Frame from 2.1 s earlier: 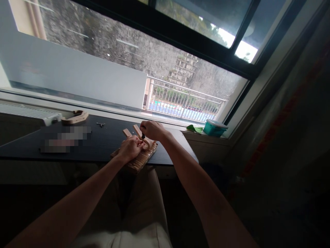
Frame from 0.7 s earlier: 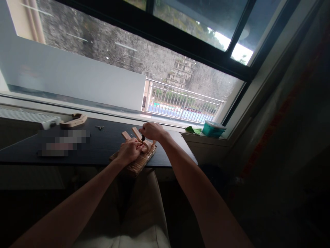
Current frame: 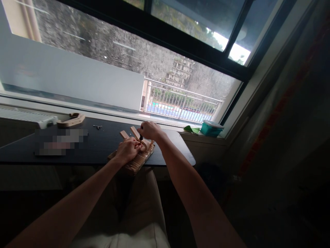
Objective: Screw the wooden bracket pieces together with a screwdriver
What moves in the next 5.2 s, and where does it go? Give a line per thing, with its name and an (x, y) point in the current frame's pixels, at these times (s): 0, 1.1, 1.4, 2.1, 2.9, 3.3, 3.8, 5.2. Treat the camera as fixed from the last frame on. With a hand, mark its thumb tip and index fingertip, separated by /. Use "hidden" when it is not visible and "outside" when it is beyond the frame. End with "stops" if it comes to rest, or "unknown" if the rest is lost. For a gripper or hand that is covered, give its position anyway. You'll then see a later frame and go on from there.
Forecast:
black-handled screwdriver: (141, 138) (141, 137) (140, 138) (141, 136) (140, 138) (139, 137) (140, 136) (140, 126)
left hand: (142, 145)/(139, 148) (141, 145)/(140, 147) (140, 145)/(140, 147) (140, 146)/(139, 148) (141, 148)/(140, 148) (141, 146)/(139, 149) (140, 145)/(139, 147) (139, 136)/(136, 136)
right hand: (138, 129)/(141, 131) (138, 127)/(141, 131) (139, 130)/(139, 132) (140, 130)/(140, 131) (139, 133)/(139, 133) (138, 129)/(141, 131) (137, 129)/(140, 131) (138, 117)/(140, 123)

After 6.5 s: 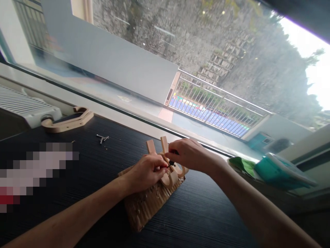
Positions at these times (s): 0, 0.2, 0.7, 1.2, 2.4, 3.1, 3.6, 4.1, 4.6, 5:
black-handled screwdriver: (172, 162) (171, 162) (173, 161) (178, 159) (172, 161) (170, 163) (170, 163) (171, 164) (170, 163) (171, 161)
left hand: (167, 169)/(168, 174) (168, 169)/(168, 172) (168, 171)/(165, 177) (169, 169)/(168, 176) (168, 169)/(163, 178) stops
right hand: (168, 155)/(176, 160) (166, 150)/(173, 157) (172, 166)/(171, 168) (175, 164)/(172, 163) (171, 154)/(175, 161) (171, 156)/(175, 164) (173, 156)/(173, 163) (170, 155)/(175, 162) (170, 155)/(176, 164) (177, 157)/(172, 159)

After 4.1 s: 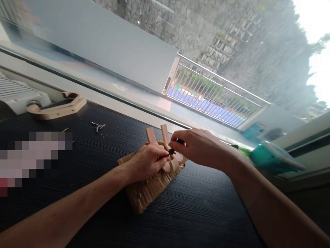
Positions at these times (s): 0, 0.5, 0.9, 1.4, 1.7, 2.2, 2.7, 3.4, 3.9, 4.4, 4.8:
right hand: (172, 142)/(176, 149) (170, 141)/(177, 151) (178, 143)/(172, 146) (175, 142)/(179, 152) (175, 143)/(173, 148) (174, 136)/(178, 144) (170, 139)/(178, 148) (171, 141)/(177, 149) (177, 142)/(173, 144) (176, 139)/(180, 147) (177, 143)/(174, 148)

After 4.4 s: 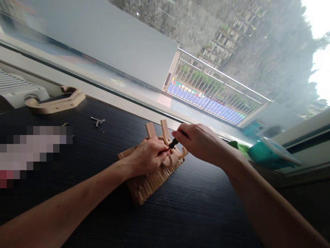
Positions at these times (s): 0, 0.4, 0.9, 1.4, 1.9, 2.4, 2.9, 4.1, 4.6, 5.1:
black-handled screwdriver: (174, 143) (173, 143) (174, 142) (172, 142) (172, 143) (173, 143) (173, 143) (172, 143) (174, 143) (184, 136)
left hand: (169, 152)/(164, 160) (169, 153)/(163, 160) (170, 152)/(165, 160) (170, 151)/(163, 159) (170, 152)/(164, 158) (170, 152)/(165, 159) (170, 152)/(165, 159) (169, 152)/(163, 160) (163, 149)/(167, 152) (156, 133)/(150, 119)
right hand: (176, 133)/(180, 141) (177, 137)/(175, 142) (176, 136)/(175, 139) (175, 134)/(175, 139) (174, 134)/(171, 140) (173, 136)/(174, 139) (175, 134)/(177, 140) (175, 138)/(174, 142) (173, 131)/(176, 135) (180, 134)/(176, 129)

